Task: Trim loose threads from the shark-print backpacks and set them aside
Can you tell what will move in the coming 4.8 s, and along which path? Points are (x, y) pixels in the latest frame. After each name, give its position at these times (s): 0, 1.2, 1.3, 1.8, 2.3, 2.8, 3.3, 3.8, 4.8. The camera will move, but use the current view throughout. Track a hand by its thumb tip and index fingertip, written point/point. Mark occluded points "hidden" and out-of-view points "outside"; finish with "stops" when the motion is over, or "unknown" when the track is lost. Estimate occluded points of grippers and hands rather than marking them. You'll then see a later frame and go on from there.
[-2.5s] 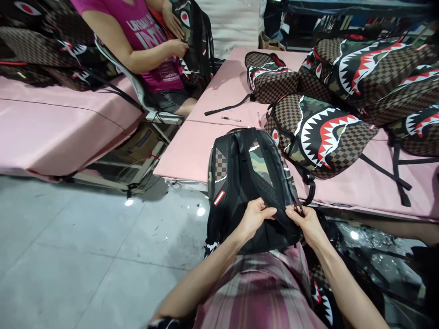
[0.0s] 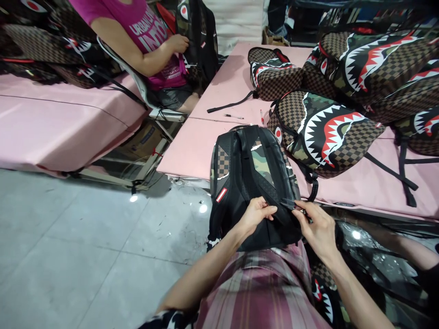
left hand: (280, 209)/(276, 208) (283, 208)/(280, 206) (283, 208)/(280, 205) (279, 206)/(278, 204) (273, 197)/(276, 204) (278, 212)/(280, 205) (271, 199)/(273, 206) (265, 197)/(271, 205) (272, 203)/(272, 205)
right hand: (295, 211)/(293, 204) (291, 204)/(293, 200) (282, 202)/(286, 203) (279, 208)/(279, 205) (279, 210)/(277, 205) (277, 211)/(277, 206) (278, 212)/(277, 207) (277, 213)/(276, 210) (281, 212)/(281, 208)

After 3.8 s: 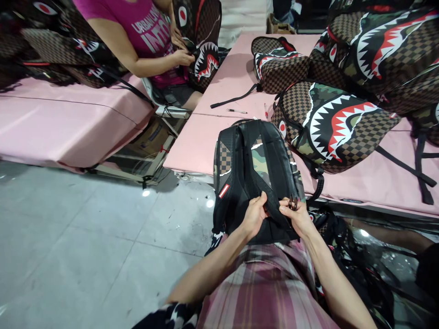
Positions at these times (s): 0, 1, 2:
shark-print checkered camo backpack: (257, 180) (246, 175) (258, 176)
left hand: (267, 192)/(274, 200) (274, 198)/(274, 200) (283, 197)/(281, 205)
right hand: (279, 209)/(279, 205) (283, 207)/(284, 204) (282, 197)/(283, 196)

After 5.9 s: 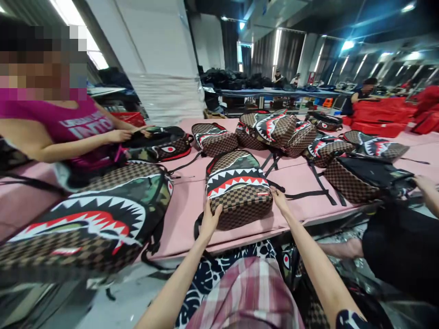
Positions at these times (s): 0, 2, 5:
shark-print checkered backpack with red lining: (238, 187) (228, 242) hidden
small black thread snips: hidden (279, 292) (277, 205)
left hand: (220, 205)/(213, 197) (193, 321)/(174, 301) unknown

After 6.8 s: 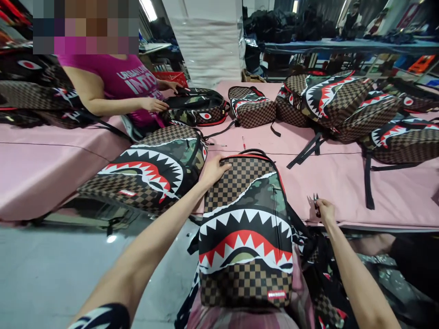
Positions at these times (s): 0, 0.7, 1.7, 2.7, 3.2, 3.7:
shark-print checkered backpack with red lining: (246, 228) (249, 234) (253, 238) (252, 230) (250, 226) (252, 231)
small black thread snips: (316, 205) (296, 227) (305, 246) hidden hidden hidden
left hand: (231, 164)/(228, 158) outside (182, 266)/(192, 273) (237, 233)/(244, 229) (219, 223)/(228, 216) (228, 231)/(239, 226)
right hand: (316, 198)/(314, 202) (281, 227)/(290, 235) (289, 247)/(290, 243) (247, 206)/(248, 199) (267, 215)/(269, 211) (267, 215)/(270, 213)

